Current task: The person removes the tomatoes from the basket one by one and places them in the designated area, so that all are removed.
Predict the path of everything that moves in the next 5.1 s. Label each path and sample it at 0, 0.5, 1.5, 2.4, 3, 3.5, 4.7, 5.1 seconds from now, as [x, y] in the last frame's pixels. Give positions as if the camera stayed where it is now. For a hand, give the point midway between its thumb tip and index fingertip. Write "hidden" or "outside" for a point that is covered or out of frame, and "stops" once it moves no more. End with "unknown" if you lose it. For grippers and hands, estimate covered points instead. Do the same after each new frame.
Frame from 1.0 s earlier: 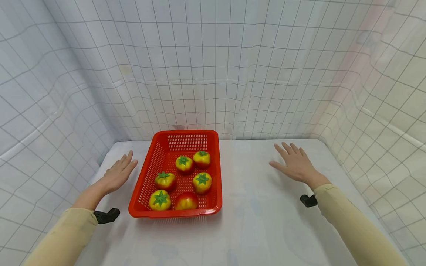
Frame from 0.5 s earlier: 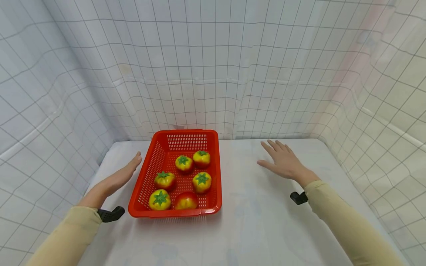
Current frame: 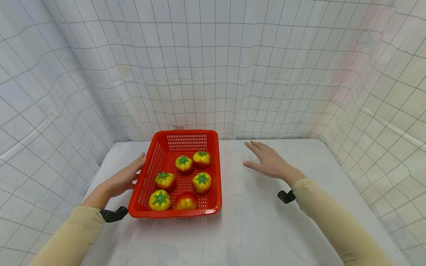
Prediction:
right hand: [238, 153] [224, 156] [198, 164] [193, 172] [194, 177] [194, 178] [192, 185] [191, 185]

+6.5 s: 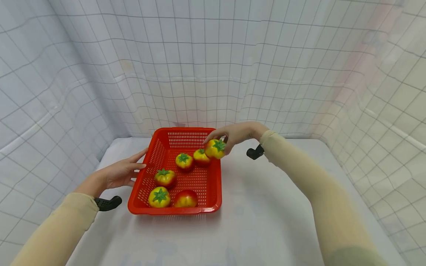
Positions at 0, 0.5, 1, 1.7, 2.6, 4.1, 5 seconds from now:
yellow-red tomato: [215, 149] [233, 145] [250, 150] [261, 160] [261, 167] stops
right hand: [208, 150] [226, 145] [244, 150] [255, 159] [255, 166] [256, 165] [264, 161]

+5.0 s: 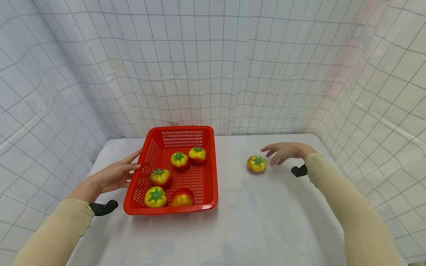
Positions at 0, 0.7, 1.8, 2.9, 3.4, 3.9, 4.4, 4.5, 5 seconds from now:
right hand: [259, 157] [254, 154] [225, 151] [191, 170] [181, 184] [173, 194] [171, 202] [172, 203] [174, 199]

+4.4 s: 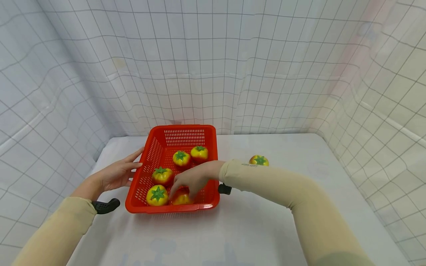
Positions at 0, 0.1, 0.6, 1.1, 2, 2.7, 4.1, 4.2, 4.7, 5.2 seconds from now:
yellow-red tomato: [182, 197] [183, 197] [183, 196] [185, 192] [189, 191] [189, 191] [192, 187] [192, 186] [195, 176] [201, 164]
right hand: [173, 201] [173, 202] [175, 198] [177, 192] [180, 193] [180, 192] [182, 188] [183, 185] [186, 174] [192, 162]

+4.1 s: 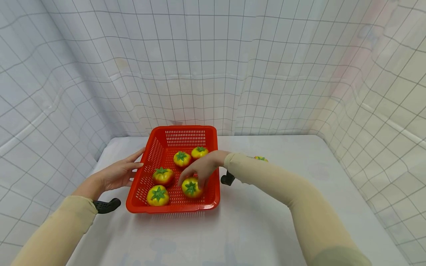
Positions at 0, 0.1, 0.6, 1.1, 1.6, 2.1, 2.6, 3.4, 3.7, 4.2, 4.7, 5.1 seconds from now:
yellow-red tomato: [192, 188] [192, 186] [196, 176] [202, 164] [214, 158] [229, 154] [240, 152] [260, 150] [266, 150] [278, 152] [283, 156] [284, 161]
right hand: [183, 188] [183, 186] [187, 175] [193, 163] [205, 155] [221, 151] [232, 149] [254, 148] [260, 148] [270, 149] [276, 153] [277, 158]

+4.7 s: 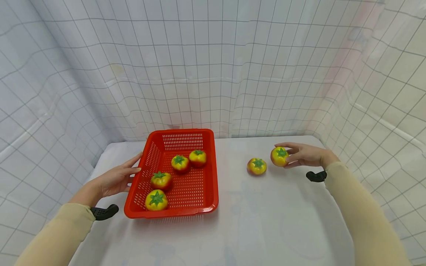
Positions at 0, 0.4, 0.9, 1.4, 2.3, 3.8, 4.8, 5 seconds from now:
yellow-red tomato: [280, 157] [281, 161] [281, 165] stops
right hand: [273, 154] [274, 159] [274, 162] [274, 162] [276, 163] [289, 154] [272, 143] [263, 143]

